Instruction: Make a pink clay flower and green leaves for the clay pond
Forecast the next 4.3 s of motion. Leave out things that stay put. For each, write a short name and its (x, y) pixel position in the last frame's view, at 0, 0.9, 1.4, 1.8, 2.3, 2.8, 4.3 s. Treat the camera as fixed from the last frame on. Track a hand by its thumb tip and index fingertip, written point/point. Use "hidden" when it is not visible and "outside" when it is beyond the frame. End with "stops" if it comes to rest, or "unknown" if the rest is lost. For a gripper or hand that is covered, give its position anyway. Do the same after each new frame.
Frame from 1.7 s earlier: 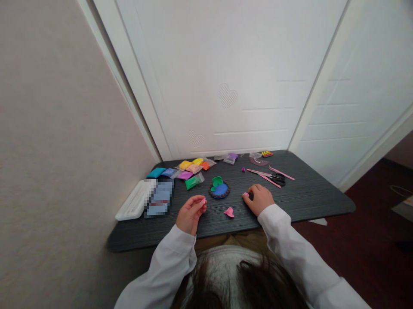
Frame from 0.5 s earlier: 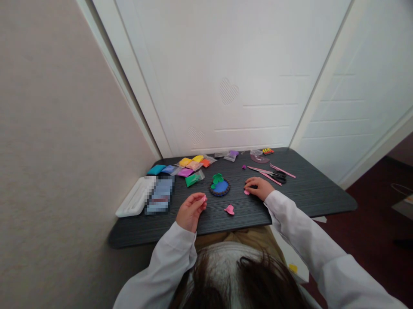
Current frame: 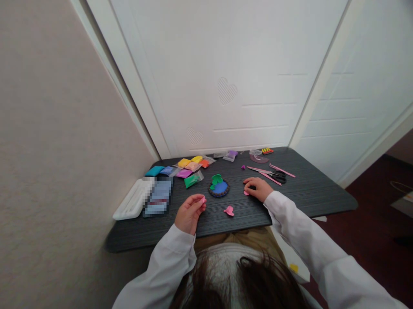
pink clay flower: (229, 210) (229, 210) (229, 210) (231, 211) (229, 201) (215, 211) (230, 230)
flat pink clay petal: (247, 193) (248, 191) (247, 192) (248, 191) (248, 191) (246, 189) (237, 218)
small pink clay lump: (204, 200) (204, 201) hidden hidden hidden hidden (212, 205)
left hand: (204, 201)/(203, 197) (206, 202)/(205, 198) (213, 206)/(213, 199) (226, 213)/(230, 209) (227, 209)/(225, 205) (215, 218)/(213, 212) (227, 232)/(227, 223)
right hand: (246, 190)/(246, 192) (247, 190)/(247, 191) (248, 191)/(247, 189) (248, 190)/(248, 187) (248, 190)/(248, 187) (247, 190)/(248, 187) (241, 225)/(240, 214)

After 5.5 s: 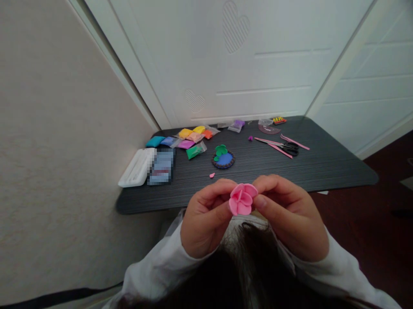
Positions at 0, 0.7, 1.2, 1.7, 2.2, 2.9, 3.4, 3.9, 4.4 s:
pink clay flower: (243, 199) (244, 200) (244, 200) (245, 208) (247, 208) (248, 213) (249, 218) stops
left hand: (238, 206)/(239, 193) (239, 209)/(240, 195) (241, 210)/(242, 194) (240, 217)/(242, 201) (241, 216)/(245, 201) (241, 221)/(246, 206) (240, 224)/(246, 214) stops
right hand: (255, 202)/(251, 197) (255, 202)/(254, 199) (259, 207)/(262, 191) (266, 218)/(258, 202) (268, 217)/(260, 204) (268, 206)/(257, 195) (269, 216)/(251, 207) (270, 218)/(256, 210) (273, 214)/(258, 205)

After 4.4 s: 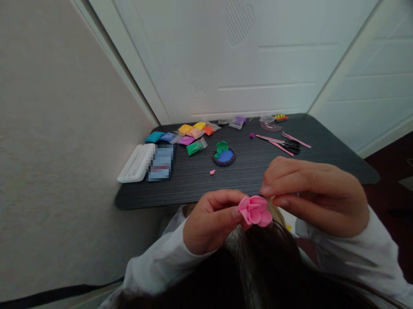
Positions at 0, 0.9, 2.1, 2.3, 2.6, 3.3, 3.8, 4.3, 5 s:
pink clay flower: (255, 211) (258, 219) (244, 191) (243, 188) (246, 192) (248, 197) (244, 198) stops
left hand: (245, 214)/(253, 208) (247, 216)/(253, 227) (239, 198)/(239, 186) (241, 195)/(238, 185) (244, 199)/(241, 189) (246, 202)/(242, 195) (243, 200)/(239, 194) (241, 206)/(240, 196) (240, 206)/(240, 197)
right hand: (279, 207)/(265, 197) (275, 213)/(258, 208) (284, 196)/(280, 188) (269, 205)/(269, 190) (248, 210)/(250, 186) (251, 209)/(248, 189) (250, 208)/(246, 192) (251, 208)/(248, 195) (251, 206)/(246, 197)

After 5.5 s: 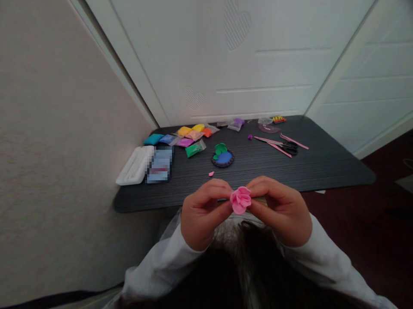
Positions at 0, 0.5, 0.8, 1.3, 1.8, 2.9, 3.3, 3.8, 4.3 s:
pink clay flower: (241, 200) (240, 200) (240, 199) (242, 170) stops
small pink clay lump: (211, 173) (211, 173) (211, 173) (211, 173) (212, 174) (231, 178) (229, 178) stops
left hand: (235, 206)/(236, 200) (235, 208)/(236, 200) (234, 208)/(237, 202) (206, 179)/(207, 170) (213, 174)/(213, 174) (228, 179)/(232, 178) (226, 177)/(229, 176) stops
right hand: (246, 207)/(243, 200) (246, 206)/(242, 199) (247, 207)/(242, 201) (247, 173)/(245, 172) (245, 173)/(243, 172) (239, 177)/(238, 176) (268, 155)/(266, 155) (261, 160)/(268, 162) (263, 160)/(269, 160)

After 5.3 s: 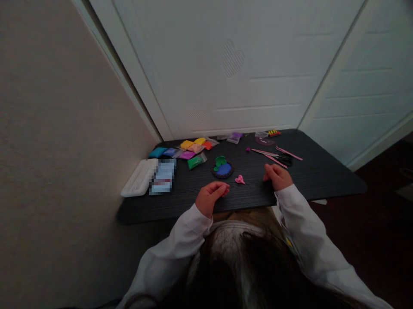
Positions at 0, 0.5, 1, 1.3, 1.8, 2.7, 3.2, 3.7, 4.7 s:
left hand: (226, 187)/(228, 187) (224, 186)/(227, 186) (224, 186)/(227, 186) (224, 186)/(227, 186) (224, 186)/(226, 186) (223, 186)/(226, 186) (224, 187)/(223, 187) (206, 179)/(206, 183) (196, 179)/(196, 181)

